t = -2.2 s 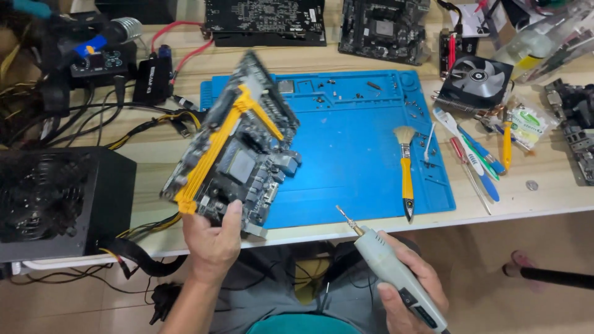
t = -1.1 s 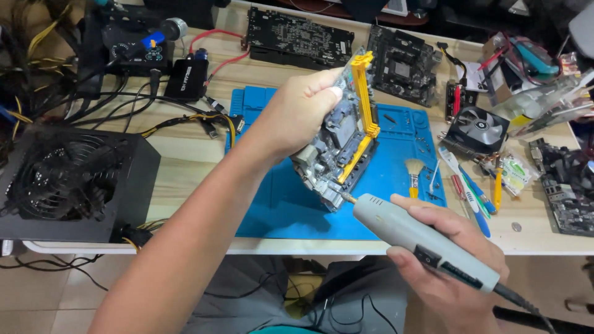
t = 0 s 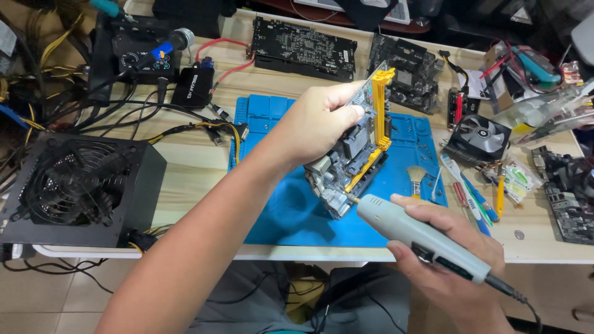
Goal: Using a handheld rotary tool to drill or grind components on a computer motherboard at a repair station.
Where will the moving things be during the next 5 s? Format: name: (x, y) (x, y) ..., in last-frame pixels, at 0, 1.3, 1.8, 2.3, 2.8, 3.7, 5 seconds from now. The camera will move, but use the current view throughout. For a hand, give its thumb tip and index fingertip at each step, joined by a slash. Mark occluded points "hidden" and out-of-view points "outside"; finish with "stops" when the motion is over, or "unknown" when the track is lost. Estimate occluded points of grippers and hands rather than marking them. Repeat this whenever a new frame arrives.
gray rotary tool: (420, 238) (409, 244) (413, 246) (405, 243) (410, 242) (409, 251) (409, 258)
left hand: (354, 111)/(387, 96) (355, 112)/(387, 95) (355, 114)/(386, 93) (353, 115)/(386, 96) (355, 115)/(387, 98) (355, 115)/(386, 97) (333, 114)/(360, 105)
right hand: (388, 243)/(408, 210) (381, 251)/(396, 217) (382, 251)/(401, 217) (375, 252)/(392, 215) (380, 249)/(399, 215) (377, 258)/(397, 223) (382, 265)/(399, 229)

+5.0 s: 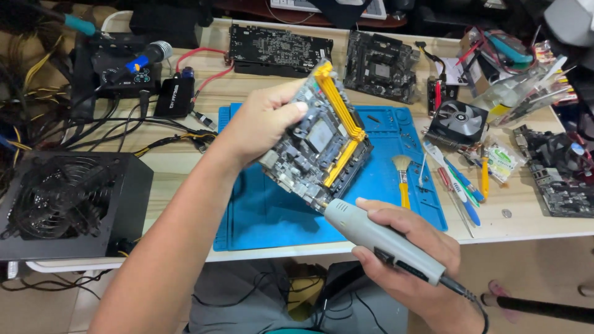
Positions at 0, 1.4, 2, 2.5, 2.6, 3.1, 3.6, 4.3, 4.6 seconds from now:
motherboard with yellow slots: (320, 141) (307, 140) (308, 140) (305, 140) (303, 140) (286, 154) (285, 162) (277, 164) (277, 165)
gray rotary tool: (382, 240) (357, 233) (361, 235) (360, 238) (359, 240) (381, 268) (381, 270) (353, 258) (346, 262)
left hand: (303, 110)/(329, 99) (289, 112)/(311, 95) (294, 113)/(315, 107) (282, 112)/(302, 93) (279, 113)/(300, 98) (259, 139)/(263, 127) (239, 163)/(243, 152) (235, 174)/(233, 161) (235, 174)/(233, 164)
right hand: (357, 249)/(371, 213) (335, 242)/(345, 206) (338, 245)/(349, 210) (338, 247)/(351, 217) (338, 248)/(351, 217) (361, 276)/(376, 243) (363, 277)/(380, 249) (338, 264)/(350, 240) (331, 266)/(344, 243)

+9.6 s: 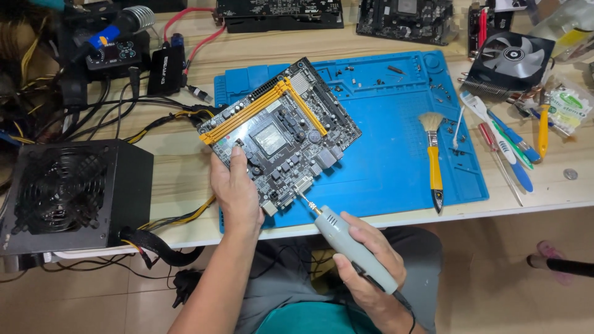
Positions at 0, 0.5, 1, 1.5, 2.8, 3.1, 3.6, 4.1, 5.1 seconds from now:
gray rotary tool: (355, 249) (357, 254) (356, 249) (358, 247) (360, 246) (360, 246) (360, 246) (366, 239) (370, 240)
right hand: (337, 254)/(350, 228) (338, 262)/(350, 235) (339, 257)/(351, 230) (341, 254)/(354, 228) (342, 254)/(354, 228) (342, 254)/(354, 227) (342, 252)/(356, 227) (347, 246)/(361, 220) (352, 245)/(366, 219)

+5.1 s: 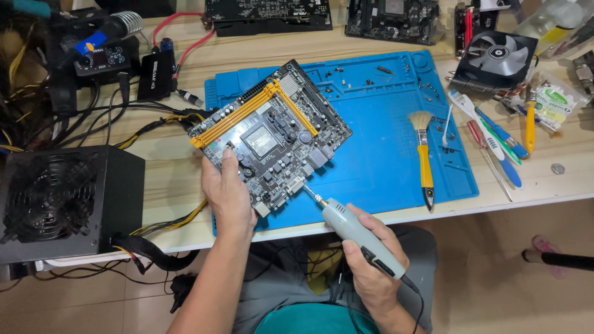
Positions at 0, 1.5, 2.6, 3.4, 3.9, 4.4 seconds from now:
motherboard with yellow slots: (271, 137) (271, 137) (273, 136) (297, 130) (317, 142) (324, 143)
gray rotary tool: (363, 238) (360, 236) (359, 234) (426, 269) (404, 261) (390, 254)
left hand: (224, 152)/(215, 138) (225, 153)/(216, 137) (226, 152)/(219, 137) (236, 146)/(247, 145) (261, 158)/(265, 162) (267, 162)/(269, 161)
right hand: (345, 244)/(358, 218) (342, 240)/(357, 215) (341, 243)/(354, 218) (423, 289)/(446, 255) (381, 277)/(414, 246) (364, 265)/(395, 235)

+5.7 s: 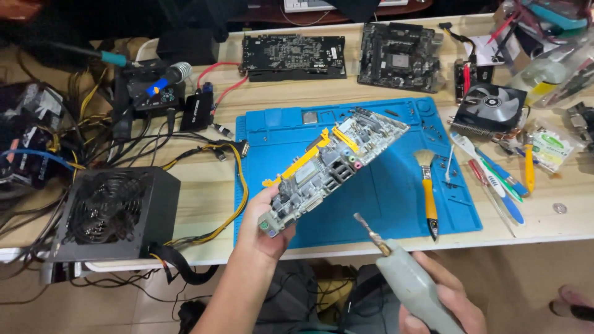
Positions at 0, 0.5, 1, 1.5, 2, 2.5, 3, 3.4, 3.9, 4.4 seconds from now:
motherboard with yellow slots: (329, 165) (323, 210) (330, 214) (325, 177) (331, 165) (321, 167) (326, 169) (326, 171) stops
gray rotary tool: (418, 292) (418, 249) (425, 232) (421, 173) (413, 203) (387, 197) (387, 199) (392, 203) (401, 203) (398, 205)
left hand: (283, 184)/(294, 179) (275, 189)/(282, 189) (272, 196)/(299, 206) (279, 189)/(263, 147) (279, 136)/(278, 133) (272, 144)/(273, 144) (275, 151)/(276, 148) (276, 154)/(275, 149) stops
right hand: (396, 312)/(442, 280) (399, 259)/(423, 230) (400, 233)/(412, 222) (392, 172)/(409, 161) (381, 210)/(410, 183) (358, 202)/(381, 171) (356, 202)/(379, 174) (360, 205)/(384, 176) (366, 205)/(391, 177) (365, 208)/(389, 180)

